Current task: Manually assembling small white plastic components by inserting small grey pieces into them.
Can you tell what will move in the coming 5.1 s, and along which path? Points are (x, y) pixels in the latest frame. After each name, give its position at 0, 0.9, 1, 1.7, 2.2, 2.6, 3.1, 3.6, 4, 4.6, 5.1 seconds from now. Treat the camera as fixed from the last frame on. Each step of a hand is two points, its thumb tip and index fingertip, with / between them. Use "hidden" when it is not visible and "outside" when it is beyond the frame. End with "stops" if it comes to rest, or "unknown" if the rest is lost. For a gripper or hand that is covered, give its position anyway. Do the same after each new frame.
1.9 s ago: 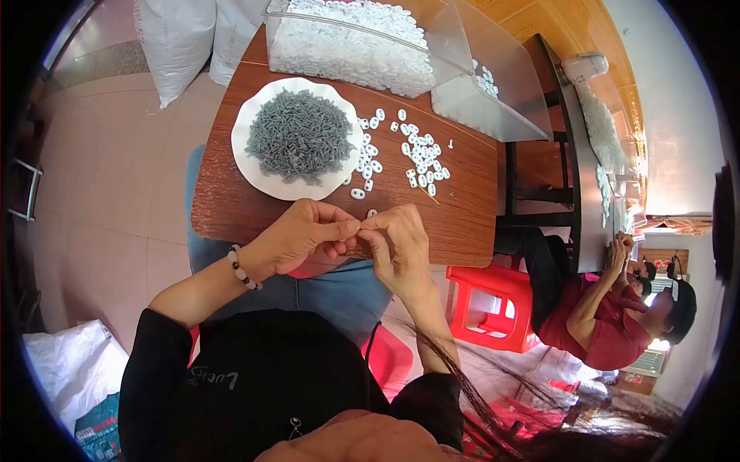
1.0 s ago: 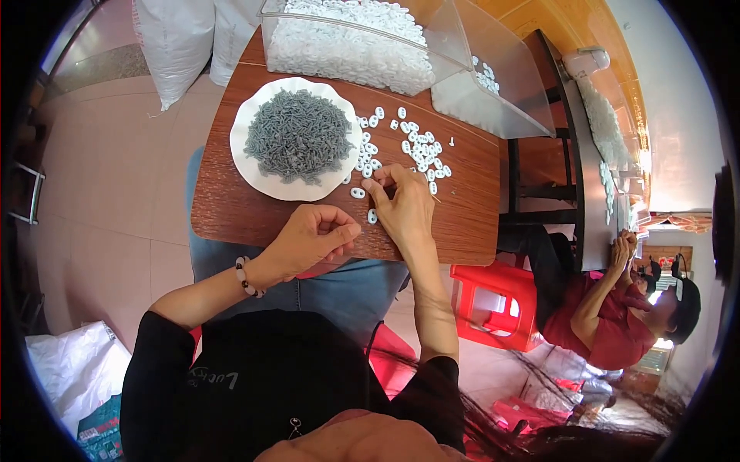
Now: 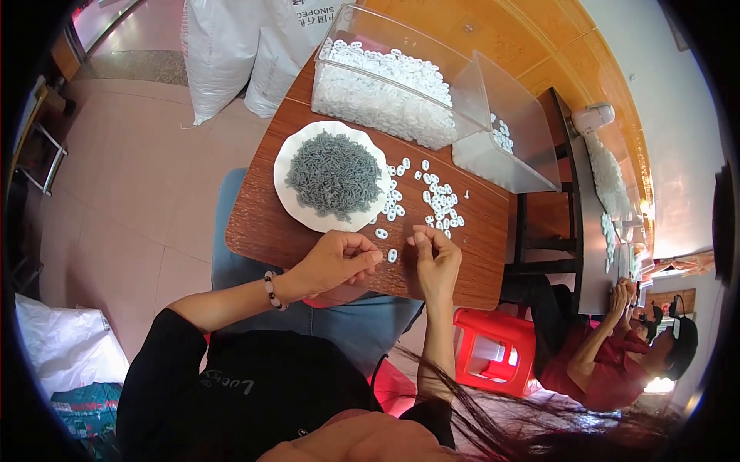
small white plastic plunger insert: (412, 240) (399, 261) (398, 261) (387, 265) (388, 265) (386, 265) (384, 265) (380, 267) (385, 263) (402, 262) (401, 269)
small grey spring: hidden hidden hidden hidden hidden hidden hidden (375, 266) (379, 263) (396, 261) (395, 265)
left hand: (380, 257)/(377, 265) (377, 251)/(374, 258) (377, 252)/(374, 258) (381, 262)/(375, 266) (381, 260)/(375, 265) (381, 260)/(375, 264) (379, 261)/(375, 266) (375, 263)/(371, 267) (376, 258)/(373, 264) (372, 250)/(382, 248) (375, 256)/(384, 258)
right hand: (420, 233)/(418, 230) (401, 264)/(398, 258) (400, 264)/(398, 258) (391, 267)/(390, 264) (393, 266)/(392, 263) (390, 269)/(389, 266) (388, 269)/(388, 267) (383, 271)/(383, 268) (388, 265)/(387, 262) (408, 264)/(405, 261) (407, 271)/(404, 267)

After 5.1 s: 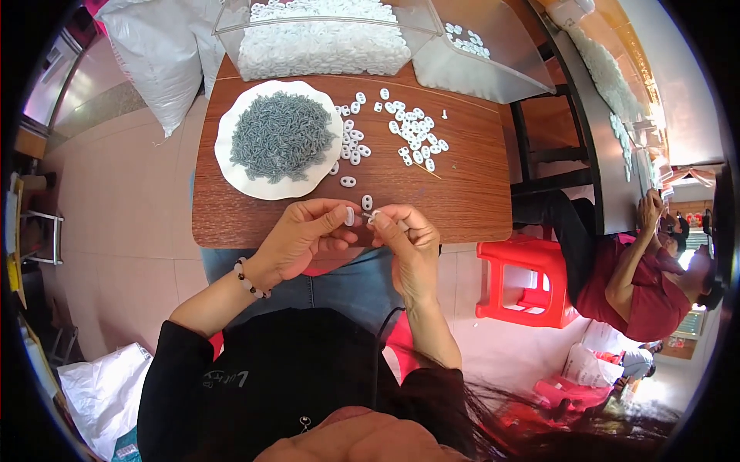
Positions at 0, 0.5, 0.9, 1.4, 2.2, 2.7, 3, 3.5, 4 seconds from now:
small white plastic plunger insert: (373, 217) (368, 220) (367, 217) (366, 217) (362, 224) (361, 241) (361, 243) (358, 245) (353, 251)
white oval two-hole plastic shell: (349, 216) (349, 211) (348, 209) (348, 211) (354, 221) (354, 239) (355, 240) (354, 243) (350, 249)
left hand: (341, 210)/(356, 209) (338, 208)/(352, 205) (337, 209)/(349, 203) (337, 212)/(348, 204) (344, 219)/(354, 213) (348, 231)/(356, 233) (351, 236)/(355, 242) (350, 237)/(352, 247) (349, 245)/(345, 260)
right hand: (380, 218)/(378, 213) (375, 222)/(373, 217) (373, 222)/(372, 215) (371, 222)/(370, 215) (359, 231)/(362, 220) (350, 257)/(345, 215) (351, 258)/(346, 218) (350, 258)/(343, 224) (343, 261)/(341, 230)

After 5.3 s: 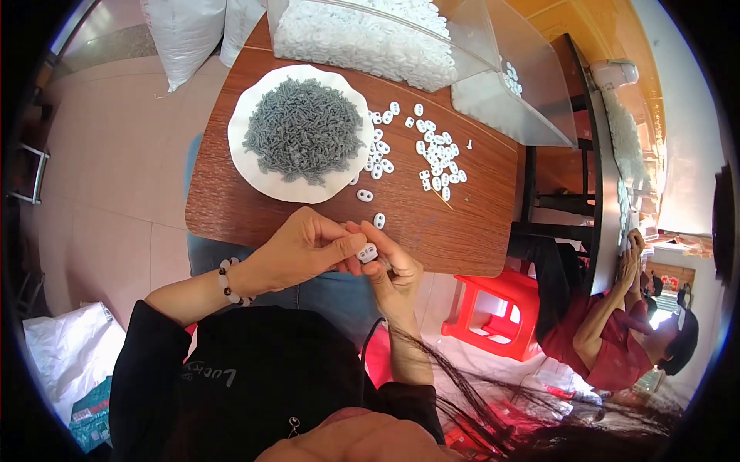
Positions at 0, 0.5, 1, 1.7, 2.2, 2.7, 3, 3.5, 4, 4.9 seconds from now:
small white plastic plunger insert: (409, 121) (409, 121) (409, 121) (409, 121) (410, 123) (417, 135) (403, 209) (390, 232) (377, 235) (380, 239)
left hand: (365, 244)/(364, 264) (358, 237)/(361, 260) (363, 235)/(367, 260) (354, 221)/(342, 243) (357, 224)/(346, 247) (363, 232)/(359, 246) (367, 239)/(368, 238) (376, 240)/(373, 233) (374, 239)/(370, 238) (378, 246)/(374, 243)
right hand: (365, 266)/(365, 224) (392, 268)/(378, 223) (376, 255)/(377, 231) (523, 112)/(520, 108) (415, 124)/(417, 115) (414, 142)/(419, 134) (415, 207)/(407, 200) (394, 237)/(394, 230) (383, 243)/(381, 239) (385, 241)/(380, 243)

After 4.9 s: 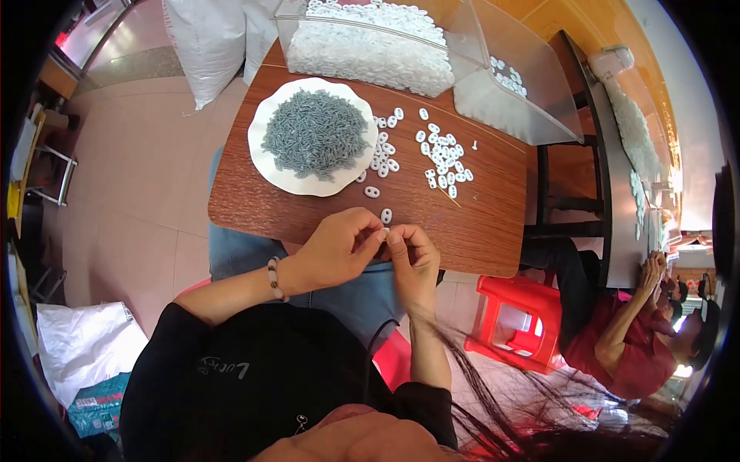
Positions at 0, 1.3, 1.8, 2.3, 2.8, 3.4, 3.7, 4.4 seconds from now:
small white plastic plunger insert: (386, 231) (405, 227) stops
left hand: (383, 238)/(381, 236) (337, 109)/(337, 108) (341, 111)/(340, 109) (337, 112)/(329, 112) (382, 226)/(378, 225) stops
right hand: (391, 235)/(387, 237) (406, 229)/(404, 233) stops

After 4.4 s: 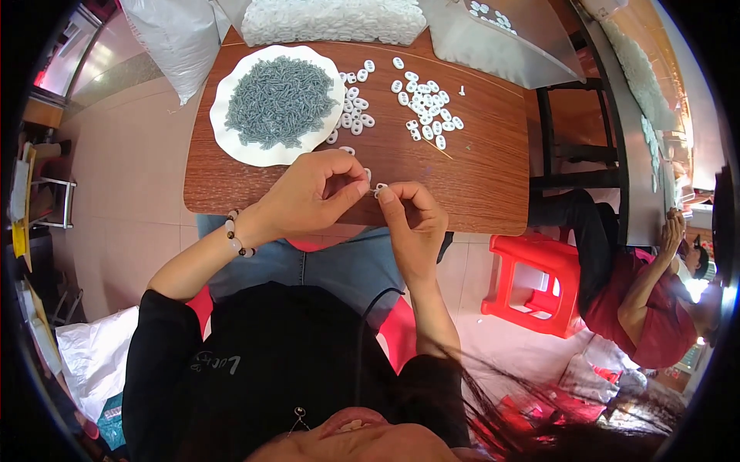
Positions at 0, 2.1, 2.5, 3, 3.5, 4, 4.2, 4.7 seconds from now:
left hand: (363, 191)/(360, 188) (361, 190)/(358, 191) (360, 189)/(357, 191) (363, 188)/(364, 190) (358, 191)/(358, 194) (362, 191)/(364, 195) (362, 191)/(362, 197) (356, 178)/(362, 190)

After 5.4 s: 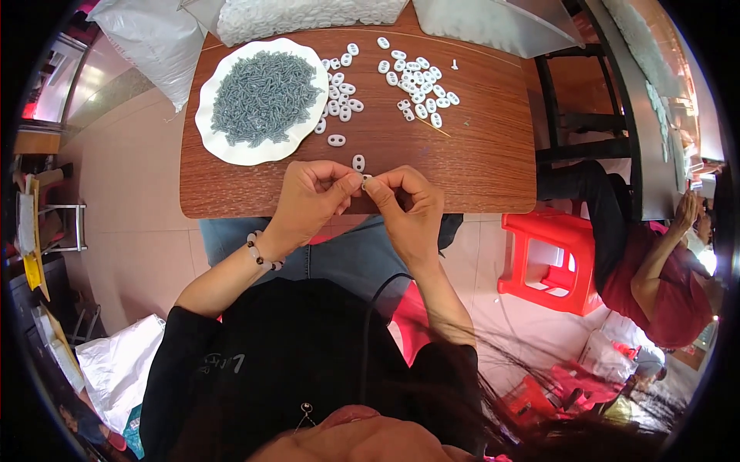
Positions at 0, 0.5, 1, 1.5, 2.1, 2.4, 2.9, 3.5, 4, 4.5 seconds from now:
small white plastic plunger insert: (367, 180) (375, 173) (433, 155) (434, 150) (442, 155) (425, 165) (386, 184) (381, 184) stops
white oval two-hole plastic shell: (421, 111) (421, 111) (421, 111) (420, 111) (406, 138) (387, 178) (374, 180) (354, 177) stops
small grey spring: (361, 184) (365, 174) (424, 152) (424, 146) (434, 151) (421, 157) (399, 168) (371, 183) stops
left hand: (358, 179)/(361, 184) (346, 163)/(359, 172) (389, 113)/(392, 101) (416, 115)/(422, 102) (402, 135)/(401, 132) (386, 176)/(387, 169) (361, 184)/(377, 183) (343, 177)/(358, 176) stops
right hand: (371, 183)/(373, 188) (381, 177)/(379, 183) (437, 158)/(430, 163) (440, 154)/(433, 157) (448, 160)/(437, 159) (436, 167)/(420, 173) (394, 188)/(386, 186) (387, 188)/(387, 192) stops

